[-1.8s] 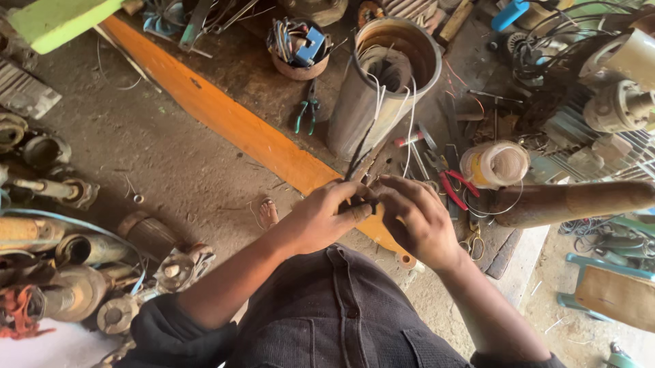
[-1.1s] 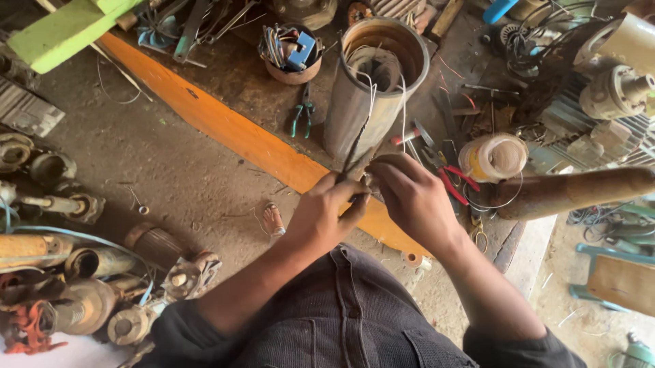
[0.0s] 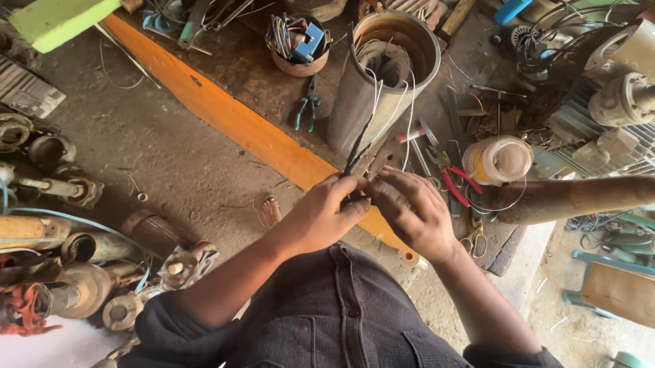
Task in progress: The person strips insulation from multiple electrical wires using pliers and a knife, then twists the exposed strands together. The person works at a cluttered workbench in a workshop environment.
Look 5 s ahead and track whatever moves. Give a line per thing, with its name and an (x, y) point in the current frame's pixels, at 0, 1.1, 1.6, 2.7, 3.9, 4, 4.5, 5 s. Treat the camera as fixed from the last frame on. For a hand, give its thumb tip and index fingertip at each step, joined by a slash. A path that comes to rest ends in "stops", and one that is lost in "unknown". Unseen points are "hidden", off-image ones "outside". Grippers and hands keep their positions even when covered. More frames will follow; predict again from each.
left hand: (366, 204)/(367, 191) (365, 197)/(363, 185) (374, 194)/(369, 183) (372, 197)/(373, 187) (367, 190)/(366, 181) (367, 190)/(368, 181) (365, 190)/(365, 180) (363, 189)/(366, 176)
right hand: (383, 203)/(381, 191) (383, 183)/(384, 182) (395, 187)/(387, 174) (387, 195)/(384, 188) (385, 196)/(380, 185) (380, 201)/(377, 188) (381, 191)/(379, 187) (379, 176)/(376, 161)

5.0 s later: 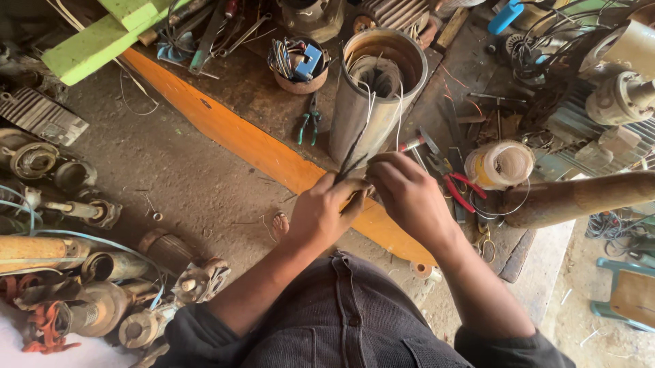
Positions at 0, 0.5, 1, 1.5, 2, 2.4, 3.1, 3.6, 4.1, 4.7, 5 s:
black-taped cable with white motor leads: (348, 163) (346, 163) (341, 157) (330, 157) (329, 176) (338, 183) (341, 178) (344, 179) (346, 183) (352, 185) (354, 179)
roll of black electrical tape: hidden (433, 191) (433, 191) (433, 191) (433, 191) (381, 216) (380, 222) (433, 211) (350, 223) (354, 216) (351, 205)
left hand: (362, 196)/(365, 183) (364, 190)/(367, 189) (369, 188)/(360, 188) (339, 182)/(349, 173) (323, 206)/(321, 204) (336, 224)/(341, 210) (334, 218)/(327, 202) (337, 219)/(341, 219) (330, 219)/(338, 205) (345, 235)/(342, 217) (349, 225)/(346, 202)
right hand: (377, 183)/(373, 168) (370, 197)/(370, 199) (416, 243)/(408, 258) (394, 193)/(388, 184) (424, 198)/(431, 185) (378, 231)/(380, 229) (392, 242)/(382, 235) (451, 231)/(432, 215) (351, 240)/(352, 242) (367, 216)/(369, 208) (368, 218)/(381, 203)

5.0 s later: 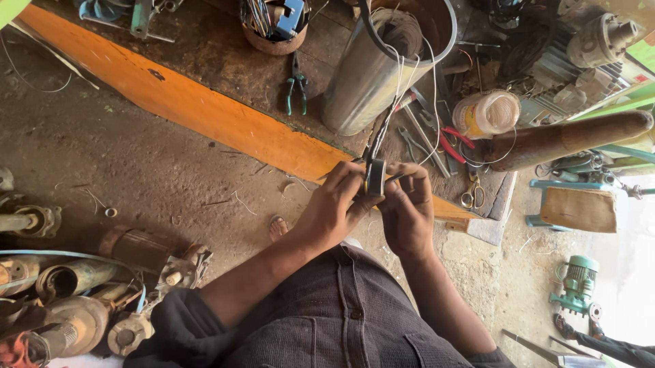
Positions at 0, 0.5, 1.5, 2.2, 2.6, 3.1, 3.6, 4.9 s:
black-taped cable with white motor leads: (374, 150) (367, 152) (365, 150) (365, 150) (358, 146) (355, 145) (359, 144) (360, 138)
roll of black electrical tape: (376, 178) (375, 176) (373, 175) (370, 177) (368, 163) (373, 188) hidden (380, 152)
left hand: (378, 200)/(372, 176) (363, 193)/(359, 180) (368, 182)/(363, 181) (369, 172)/(360, 179) (369, 184)/(362, 187) (361, 177)/(355, 178) (367, 167)/(352, 178) (374, 167)/(362, 171)
right hand: (391, 188)/(402, 171) (385, 184)/(386, 169) (378, 193)/(386, 183) (376, 194)/(386, 185) (395, 190)/(401, 172) (384, 193)/(396, 183) (375, 186)/(383, 171) (397, 174)/(407, 172)

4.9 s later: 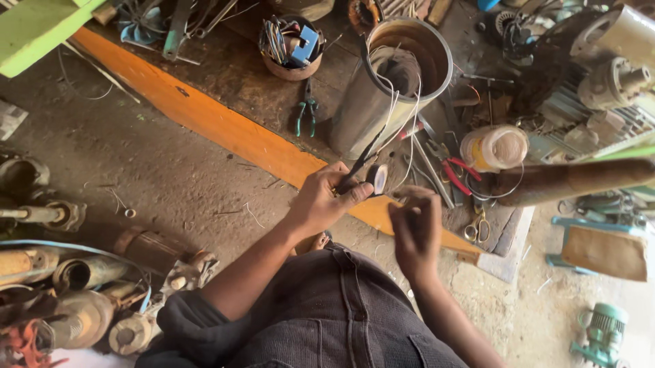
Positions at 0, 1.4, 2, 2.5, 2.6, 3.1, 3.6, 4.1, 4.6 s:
black-taped cable with white motor leads: (359, 164) (360, 159) (359, 157) (359, 160) (358, 158) (362, 159) (362, 159) (366, 155) (340, 163)
roll of black electrical tape: (377, 179) (388, 170) (386, 167) (382, 174) (379, 169) (389, 189) (387, 194) (432, 201) (471, 165)
left hand: (370, 192)/(359, 196) (374, 179)/(362, 185) (376, 187)/(361, 192) (373, 189)/(368, 182) (372, 188)/(364, 183) (384, 185)/(364, 150) (384, 184)/(379, 175) (390, 197)/(384, 183) (348, 171)/(356, 169)
right hand: (392, 202)/(402, 200) (391, 197)/(407, 184) (413, 187)/(415, 173) (411, 188)/(417, 178) (410, 184)/(413, 170) (381, 203)/(385, 175) (382, 201)/(382, 193) (443, 203)/(433, 176) (495, 157)/(474, 149)

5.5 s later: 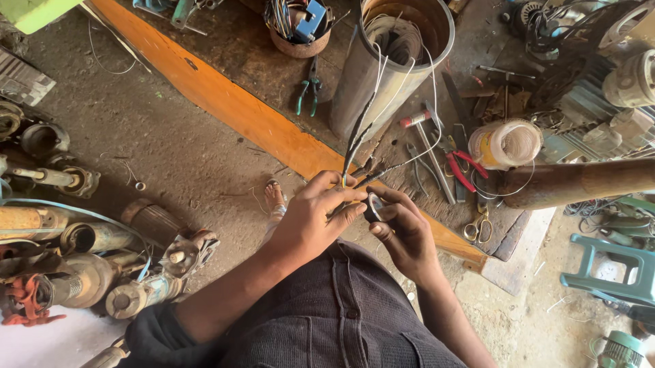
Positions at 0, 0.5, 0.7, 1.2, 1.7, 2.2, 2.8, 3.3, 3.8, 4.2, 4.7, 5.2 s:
black-taped cable with white motor leads: (351, 153) (349, 145) (348, 142) (355, 153) (358, 154) (366, 154) (357, 154) (353, 150) (358, 146) stops
roll of black electrical tape: (376, 210) (399, 206) (406, 190) (429, 179) (369, 195) (378, 186) (369, 199) (357, 172) (365, 170) (363, 158) (355, 174) (357, 166)
left hand: (362, 209)/(362, 193) (359, 195)/(350, 178) (362, 176)/(359, 164) (351, 203)/(346, 175) (355, 195)/(353, 177) (361, 200)/(357, 185) (352, 191)/(349, 181) (358, 167)/(349, 177) (360, 191)/(361, 183) (363, 174)/(360, 174) (345, 189)/(350, 182) (346, 169)/(341, 170)
right hand: (370, 226)/(374, 220) (409, 220)/(401, 217) (426, 205)/(411, 203) (453, 195)/(430, 174) (375, 209)/(371, 205) (392, 205)/(383, 195) (376, 210)/(388, 175) (382, 198)/(394, 190) (388, 194)/(399, 174) (381, 195)/(395, 189) (383, 192)/(388, 175) (357, 199)/(369, 189)

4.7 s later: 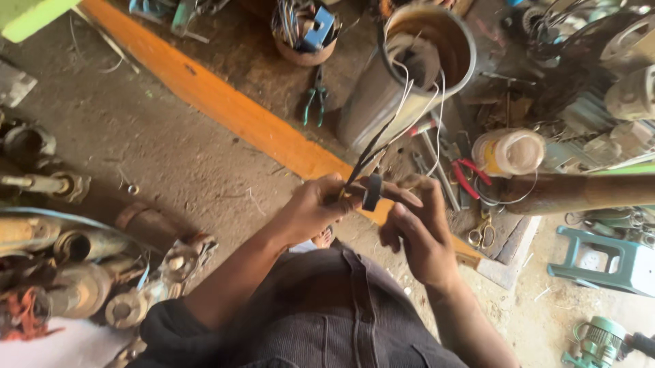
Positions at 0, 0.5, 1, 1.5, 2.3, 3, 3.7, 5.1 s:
roll of black electrical tape: (372, 192) (370, 179) (374, 176) (377, 206) (372, 172) (377, 172) (376, 167) (379, 164)
left hand: (359, 205)/(362, 196) (362, 186)/(355, 185) (363, 195)/(362, 190) (359, 201)/(360, 190) (357, 195)/(364, 187) (361, 196)/(363, 190) (360, 190)/(362, 187) (366, 178)/(358, 173)
right hand: (401, 211)/(406, 193) (370, 213)/(383, 204) (393, 208)/(404, 189) (397, 218)/(409, 206) (402, 207)/(408, 195) (404, 206)/(413, 192) (407, 202)/(414, 189) (397, 194)/(405, 183)

